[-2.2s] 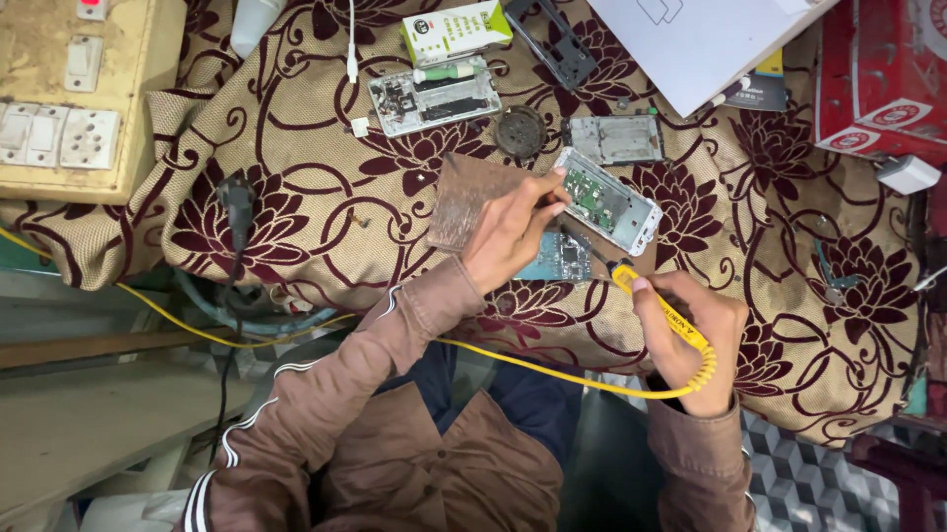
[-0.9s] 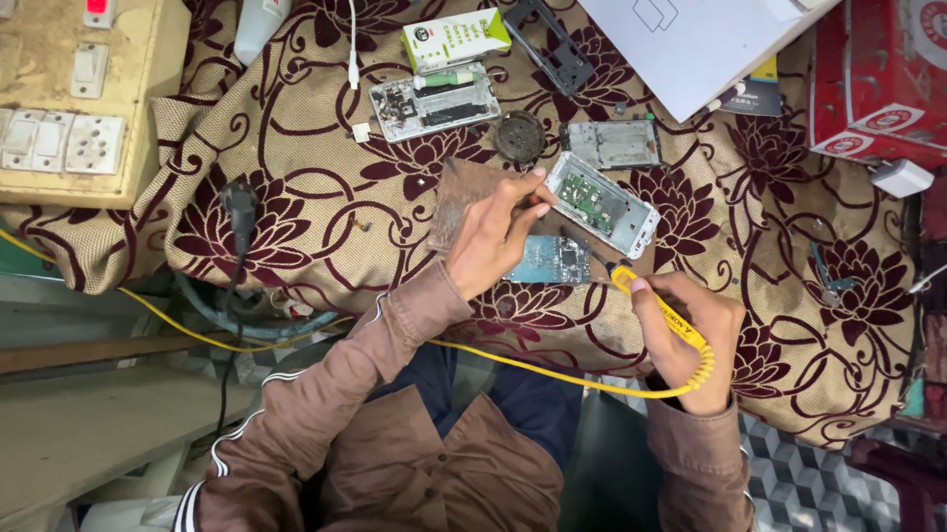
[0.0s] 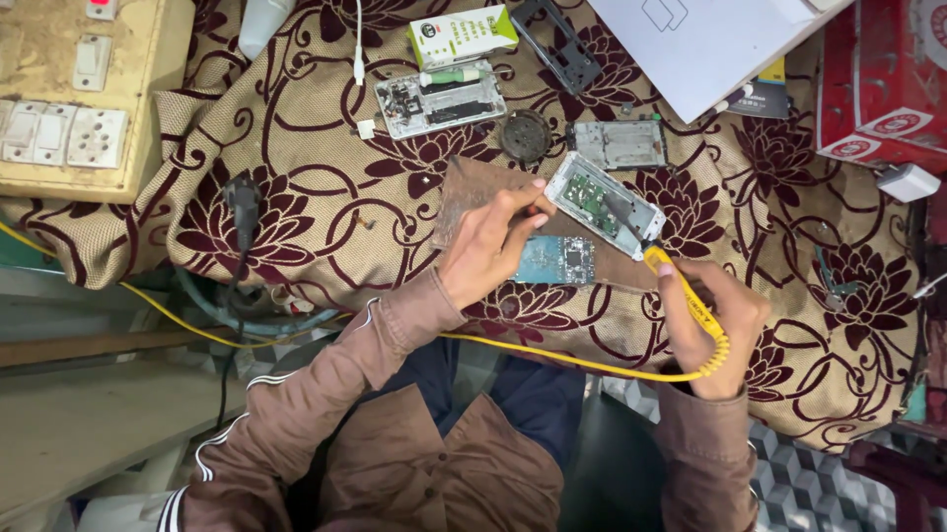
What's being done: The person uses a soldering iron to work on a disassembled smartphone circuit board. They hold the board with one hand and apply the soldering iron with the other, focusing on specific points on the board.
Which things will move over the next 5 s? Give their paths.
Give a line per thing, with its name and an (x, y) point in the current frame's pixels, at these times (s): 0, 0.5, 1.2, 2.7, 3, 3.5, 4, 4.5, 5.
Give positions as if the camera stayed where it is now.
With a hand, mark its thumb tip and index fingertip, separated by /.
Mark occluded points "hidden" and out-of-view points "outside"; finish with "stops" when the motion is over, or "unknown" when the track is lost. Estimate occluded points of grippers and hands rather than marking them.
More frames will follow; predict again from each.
yellow soldering iron: (678, 284) (689, 295) (687, 296) (687, 294) (688, 294) (687, 295) (683, 296) (673, 302) (663, 302)
right hand: (668, 269)/(673, 264) (680, 282)/(691, 276) (677, 287)/(689, 278) (673, 285)/(685, 277) (676, 285)/(689, 276) (678, 286)/(691, 277) (674, 286)/(688, 277) (659, 290)/(668, 282) (652, 292)/(660, 283)

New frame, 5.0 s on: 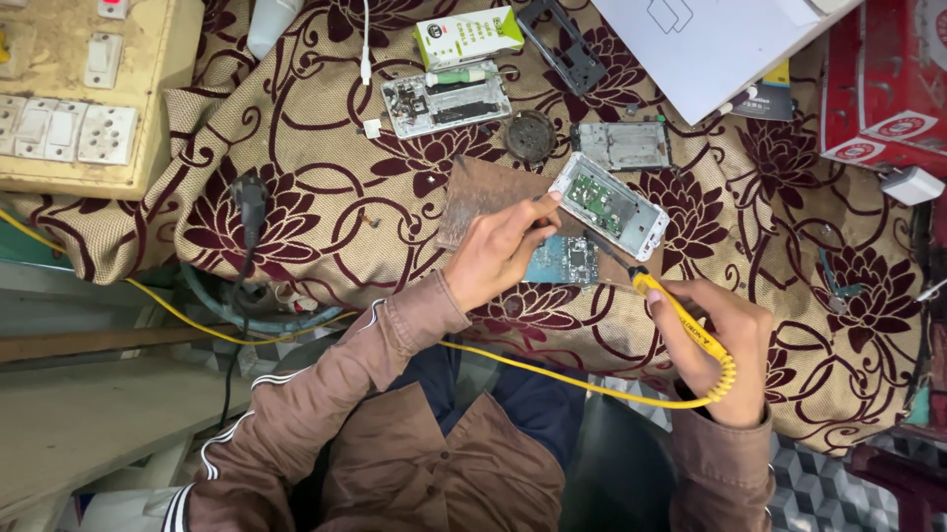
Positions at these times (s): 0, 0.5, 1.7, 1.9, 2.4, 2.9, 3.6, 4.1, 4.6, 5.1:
yellow soldering iron: (669, 304) (670, 305) (661, 306) (661, 306) (657, 306) (663, 308) (697, 291) stops
right hand: (657, 294)/(666, 286) (657, 294)/(667, 283) (643, 298)/(653, 287) (643, 298)/(654, 286) (641, 299)/(652, 288) (646, 297)/(655, 286) (686, 280)/(698, 274) stops

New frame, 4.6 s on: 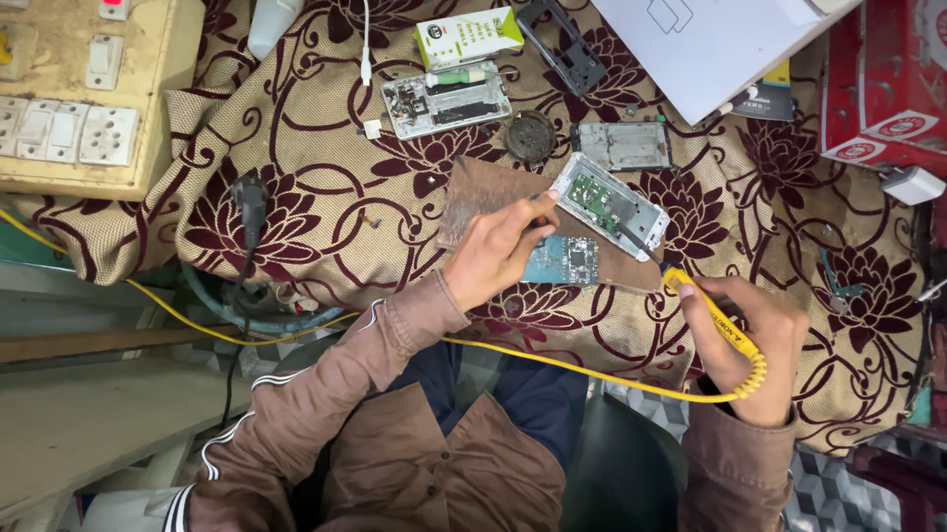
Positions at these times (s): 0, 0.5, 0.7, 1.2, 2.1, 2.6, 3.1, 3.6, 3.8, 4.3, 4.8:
yellow soldering iron: (700, 299) (700, 296) (698, 293) (689, 297) (693, 296) (693, 298) (689, 299) (689, 299) (682, 299) (679, 310) (674, 324)
right hand: (686, 288)/(700, 281) (688, 285)/(700, 279) (685, 285)/(701, 278) (678, 287)/(689, 276) (681, 285)/(695, 278) (682, 286)/(693, 278) (678, 290)/(691, 281) (679, 286)/(692, 277) (670, 289)/(679, 279) (666, 301)/(678, 289) (663, 315)/(670, 308)

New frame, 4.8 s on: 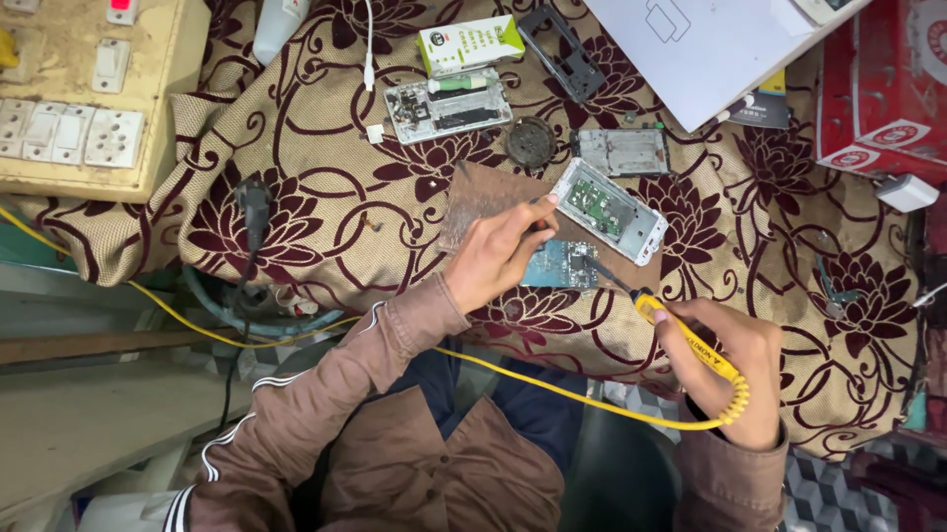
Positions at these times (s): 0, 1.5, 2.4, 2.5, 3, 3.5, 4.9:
yellow soldering iron: (673, 325) (670, 317) (650, 319) (649, 321) (631, 316) (625, 323) (654, 298)
left hand: (546, 235)/(555, 198) (548, 234)/(557, 192) (551, 233)/(561, 194) (549, 235)/(561, 197) (531, 240)/(563, 196) (515, 215)/(535, 173) (527, 232)/(555, 192)
right hand: (662, 316)/(670, 309) (666, 305)/(665, 309) (639, 310)/(648, 338) (633, 313)/(640, 336) (620, 309)/(628, 310) (616, 316)/(625, 318) (642, 290)/(644, 295)

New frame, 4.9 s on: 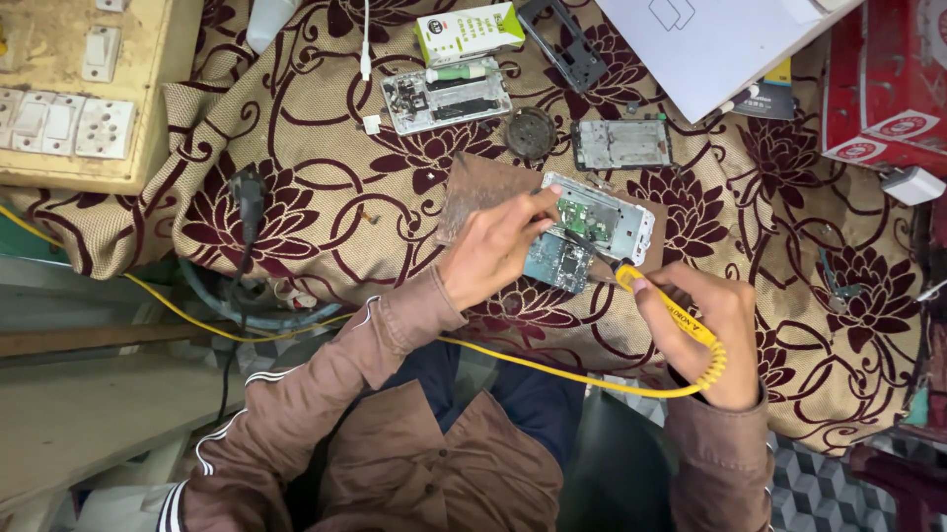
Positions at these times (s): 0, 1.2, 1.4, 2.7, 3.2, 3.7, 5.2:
yellow soldering iron: (654, 296) (677, 317) (673, 317) (673, 311) (690, 301) (698, 298) (690, 305)
right hand: (642, 288)/(644, 293) (668, 305)/(672, 293) (669, 305)/(670, 297) (658, 305)/(659, 306) (685, 285)/(677, 310) (696, 284)/(690, 301) (675, 283)/(673, 301)

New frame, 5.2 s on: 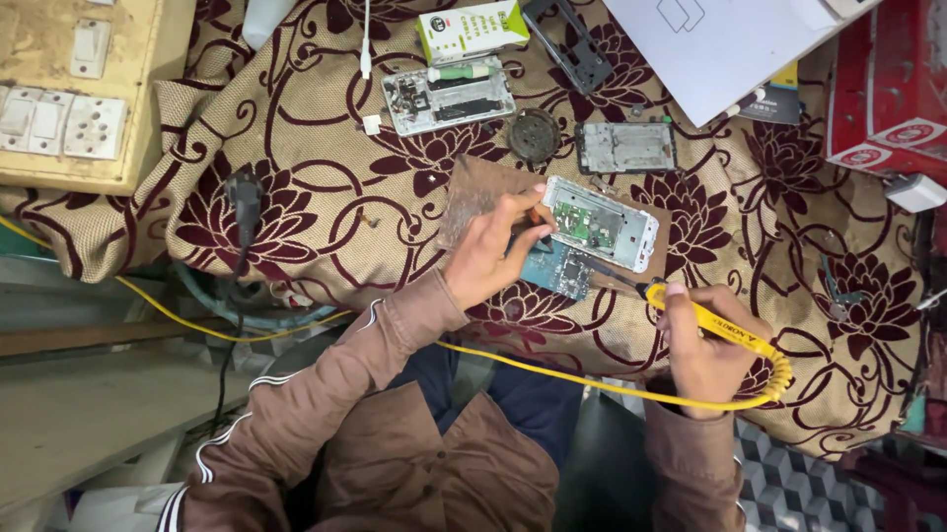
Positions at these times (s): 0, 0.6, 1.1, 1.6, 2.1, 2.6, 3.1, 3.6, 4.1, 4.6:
dark metal tweezers: hidden hidden hidden hidden hidden (531, 201) (512, 213) (511, 195) (536, 236) (523, 215)
left hand: (544, 233)/(542, 189) (541, 233)/(539, 189) (541, 231)/(538, 188) (548, 236)/(551, 201) (533, 230)/(557, 197) (537, 229)/(556, 213) (517, 211)/(523, 180) (516, 214)/(529, 187) (514, 222)/(530, 200) (519, 208)/(522, 187)

